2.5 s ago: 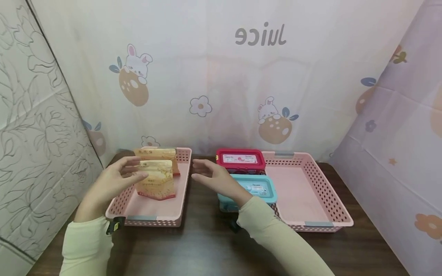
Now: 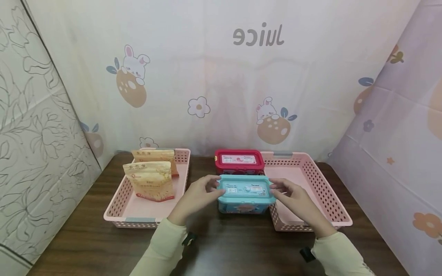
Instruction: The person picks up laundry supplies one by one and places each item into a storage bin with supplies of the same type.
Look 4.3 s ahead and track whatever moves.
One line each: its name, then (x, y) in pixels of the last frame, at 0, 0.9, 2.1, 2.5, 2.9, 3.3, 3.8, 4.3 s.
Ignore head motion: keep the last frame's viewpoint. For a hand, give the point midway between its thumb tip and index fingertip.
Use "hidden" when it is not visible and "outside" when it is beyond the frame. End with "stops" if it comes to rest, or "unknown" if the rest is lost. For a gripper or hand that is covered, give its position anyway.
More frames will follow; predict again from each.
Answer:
light blue lidded plastic box: (245, 193) (245, 193) (240, 194) (236, 194) (233, 195) stops
left hand: (230, 185) (228, 184) (224, 185) (219, 186) (216, 186) stops
right hand: (277, 186) (277, 186) (271, 188) (267, 187) stops

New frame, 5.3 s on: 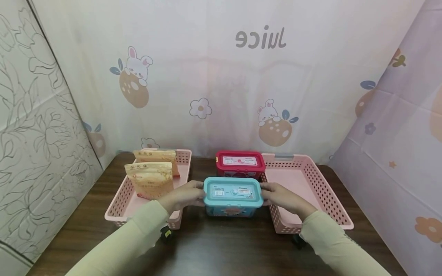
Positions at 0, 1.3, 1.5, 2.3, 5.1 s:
light blue lidded plastic box: (233, 195) (235, 189) (235, 187) (245, 182) (303, 170)
left hand: (214, 193) (213, 181) (213, 179) (222, 172) (285, 163)
right hand: (264, 189) (270, 184) (272, 182) (282, 176) (335, 165)

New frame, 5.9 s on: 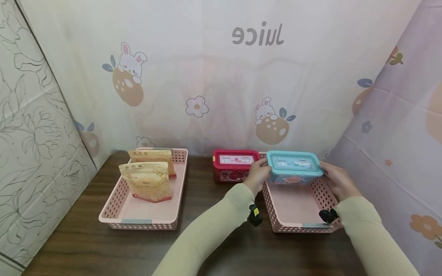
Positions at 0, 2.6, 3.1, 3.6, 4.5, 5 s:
left hand: (278, 163) (277, 163) (261, 156) (253, 153) (229, 150) (227, 156)

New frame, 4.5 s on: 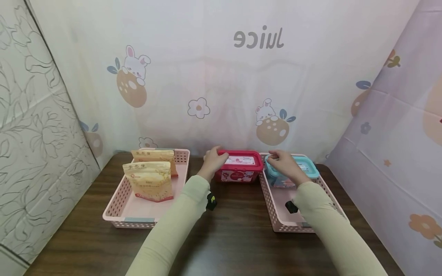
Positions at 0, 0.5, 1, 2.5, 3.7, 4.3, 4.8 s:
red lidded plastic box: (239, 166) (238, 166) (238, 165) (231, 165) (230, 167) (229, 174) (229, 183)
left hand: (230, 151) (228, 157) (227, 159) (219, 159) (217, 161) (216, 170) (214, 178)
right hand: (276, 155) (265, 161) (266, 164) (259, 163) (257, 160) (258, 168) (258, 176)

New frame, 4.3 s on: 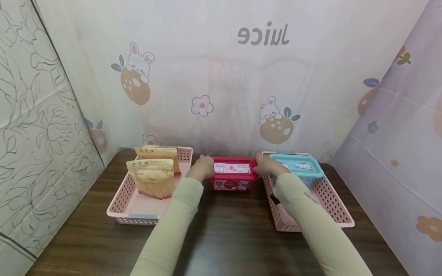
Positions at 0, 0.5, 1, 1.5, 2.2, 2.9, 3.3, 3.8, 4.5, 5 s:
red lidded plastic box: (232, 172) (232, 181) (232, 189) (231, 192) (232, 192) (231, 192) (231, 192) (231, 191) (231, 189) (232, 182)
left hand: (219, 169) (217, 176) (215, 183) (213, 188) (214, 182) (212, 186) (213, 187) (213, 187) (212, 182) (212, 176)
right hand: (261, 167) (262, 174) (262, 184) (262, 186) (263, 186) (262, 187) (262, 186) (263, 187) (264, 184) (268, 177)

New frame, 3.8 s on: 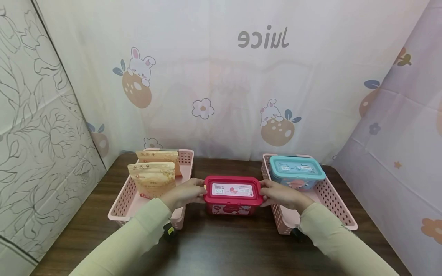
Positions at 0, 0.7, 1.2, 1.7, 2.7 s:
red lidded plastic box: (232, 194) (232, 192) (233, 185) (237, 176) (249, 174)
left hand: (214, 190) (213, 185) (213, 178) (214, 168) (226, 165)
right hand: (264, 189) (265, 186) (269, 179) (275, 169) (288, 169)

